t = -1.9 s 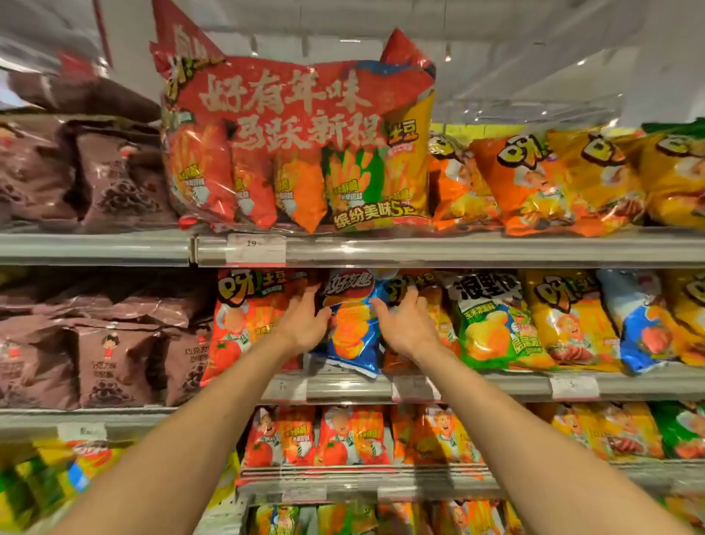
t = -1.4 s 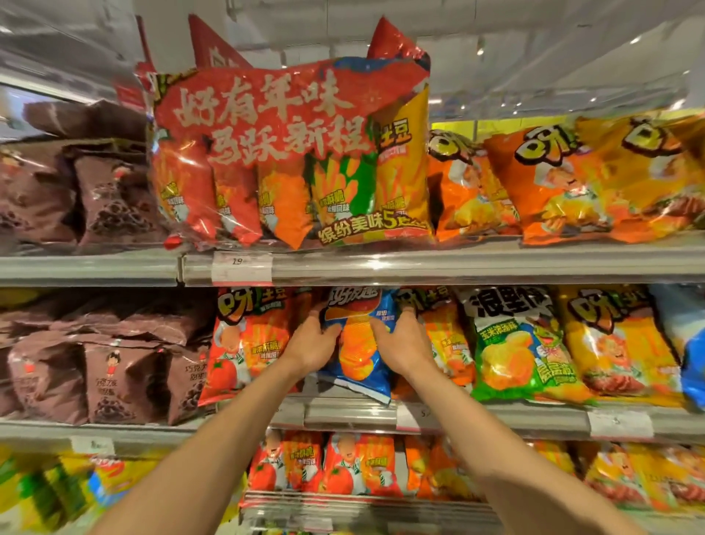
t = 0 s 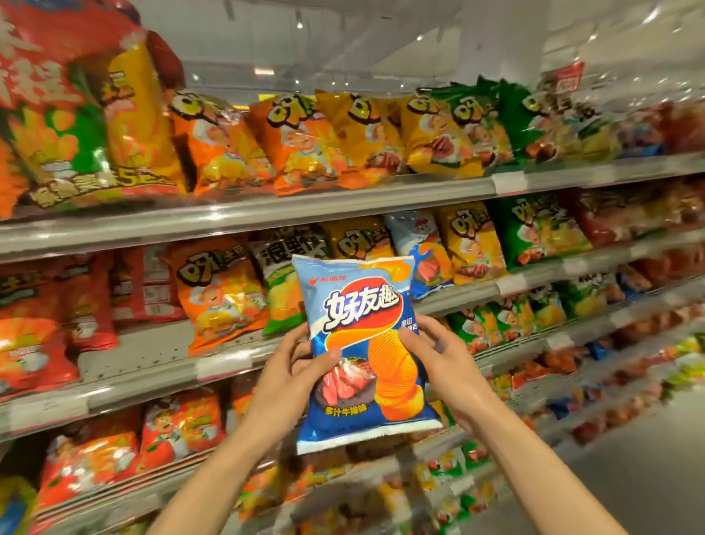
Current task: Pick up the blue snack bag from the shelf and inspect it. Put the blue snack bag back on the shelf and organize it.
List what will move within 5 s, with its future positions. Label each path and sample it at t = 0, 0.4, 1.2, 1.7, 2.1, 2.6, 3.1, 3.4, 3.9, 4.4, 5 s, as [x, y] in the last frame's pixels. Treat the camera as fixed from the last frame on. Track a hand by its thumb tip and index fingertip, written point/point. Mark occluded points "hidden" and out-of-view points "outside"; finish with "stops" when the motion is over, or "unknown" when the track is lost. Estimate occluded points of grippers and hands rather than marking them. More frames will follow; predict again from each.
blue steak-flavor chip bag: [361, 351] [539, 322] [615, 254] [646, 236] [638, 223] [635, 222] [636, 222] [638, 220] [631, 214] [640, 212] [670, 195]
green potato stick bag with chef: hidden hidden hidden [632, 209] [632, 209] [633, 213] [666, 206] [686, 205] [697, 202] [701, 202] outside
left hand: [336, 357]/[328, 327] [518, 328]/[500, 307] [600, 256]/[579, 245] [653, 231]/[622, 228] [643, 216]/[618, 213] [648, 211]/[615, 210] [655, 207]/[621, 207] [650, 208]/[629, 204] [637, 203]/[622, 199] [651, 209]/[632, 192] outside/[683, 193]
right hand: [402, 331]/[394, 319] [578, 305]/[573, 294] [643, 239]/[641, 234] [664, 224]/[653, 226] [655, 200]/[648, 208] [630, 205]/[630, 204] [662, 193]/[660, 191] [686, 192]/[686, 187] [700, 190]/[702, 186] outside outside/[696, 202]

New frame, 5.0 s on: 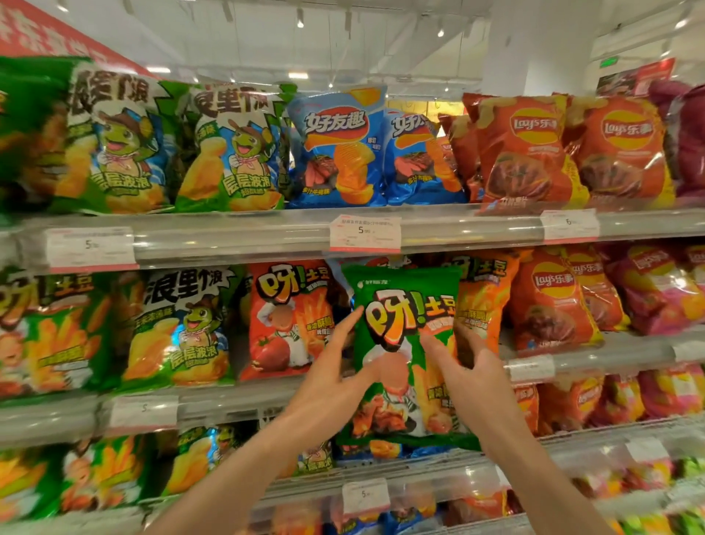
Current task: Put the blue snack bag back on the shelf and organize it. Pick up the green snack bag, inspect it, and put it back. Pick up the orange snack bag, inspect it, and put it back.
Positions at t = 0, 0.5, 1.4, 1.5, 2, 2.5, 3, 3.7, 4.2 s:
green potato stick bag with chef: [403, 359] [94, 442] outside outside outside outside outside outside outside
left hand: [394, 354]/[367, 300] [44, 458]/[57, 363] outside outside outside outside outside outside outside
right hand: [425, 333]/[443, 316] [145, 395]/[222, 357] outside outside outside outside outside outside outside

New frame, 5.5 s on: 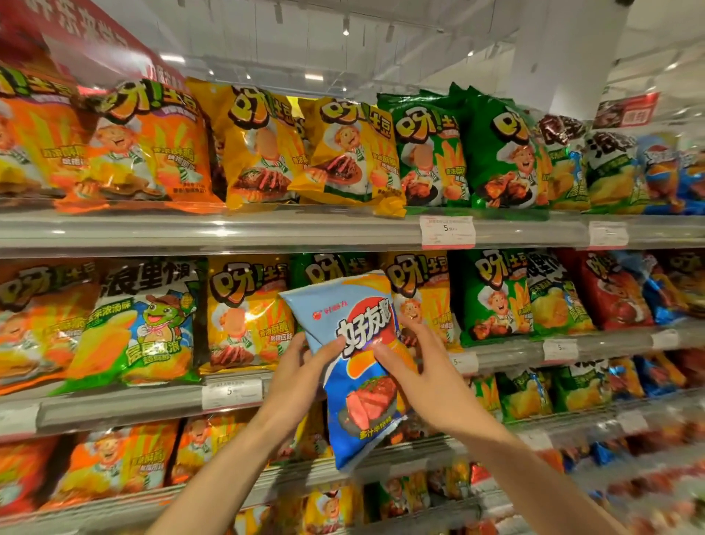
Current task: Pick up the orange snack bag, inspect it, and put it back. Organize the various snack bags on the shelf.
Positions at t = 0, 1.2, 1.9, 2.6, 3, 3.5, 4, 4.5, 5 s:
blue steak-flavor chip bag: [358, 364] outside outside outside outside outside outside outside outside
orange potato stick bag with chef: [685, 281] [685, 281] [685, 281] [653, 292] [657, 286] outside outside outside [693, 315]
left hand: [343, 338]/[340, 325] outside/[704, 307] outside outside/[698, 280] outside/[700, 276] outside outside/[688, 270] outside outside
right hand: [378, 348]/[395, 311] outside outside outside outside outside outside outside outside

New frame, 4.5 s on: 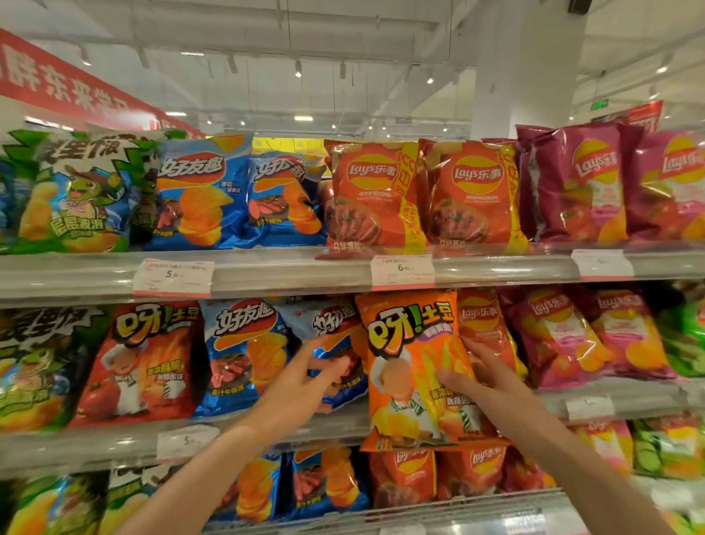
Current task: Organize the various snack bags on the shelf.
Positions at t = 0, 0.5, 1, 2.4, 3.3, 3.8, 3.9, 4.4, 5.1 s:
orange potato stick bag with chef: [421, 370] [291, 397] outside outside outside outside outside outside outside
left hand: [349, 358]/[335, 331] [228, 400]/[213, 349] outside outside outside outside outside outside outside
right hand: [441, 371]/[454, 332] [284, 413]/[302, 362] outside outside outside outside outside outside outside

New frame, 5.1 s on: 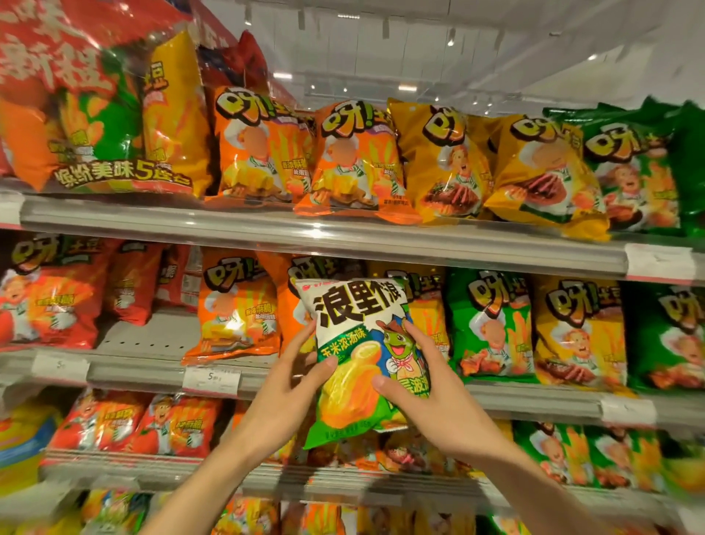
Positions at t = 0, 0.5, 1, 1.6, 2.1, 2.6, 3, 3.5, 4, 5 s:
green and white corn chip bag with frog: [363, 355] [631, 399] outside outside outside outside outside outside outside outside
red tomato potato stick bag: hidden outside outside outside outside outside outside outside outside [691, 411]
left hand: [333, 360]/[321, 316] [621, 405]/[588, 354] outside outside outside outside outside outside outside outside
right hand: [376, 378]/[404, 316] outside/[684, 358] outside outside outside outside outside outside outside outside

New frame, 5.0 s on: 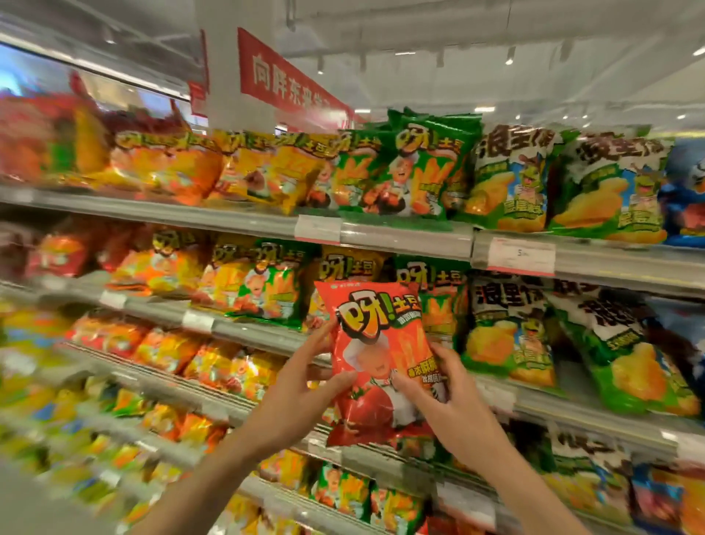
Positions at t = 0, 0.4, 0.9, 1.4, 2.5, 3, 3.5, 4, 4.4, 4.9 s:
red tomato potato stick bag: [380, 362] [181, 345] [80, 293] [50, 266] [96, 255] stops
left hand: [358, 373]/[340, 315] [146, 362]/[129, 313] [47, 298]/[33, 265] [21, 272]/[16, 244] [74, 249]/[81, 236] [64, 249]/[73, 238] [58, 254]/[69, 240] [46, 250]/[59, 237] [64, 255]/[71, 237] [134, 270]/[142, 251]
right hand: [396, 376]/[421, 338] [183, 352]/[222, 319] [82, 292]/[116, 275] [41, 263]/[73, 252] [78, 264]/[104, 242] [75, 265]/[97, 240] [67, 266]/[88, 243] [63, 261]/[89, 238] [76, 251]/[100, 230] [175, 273]/[196, 259]

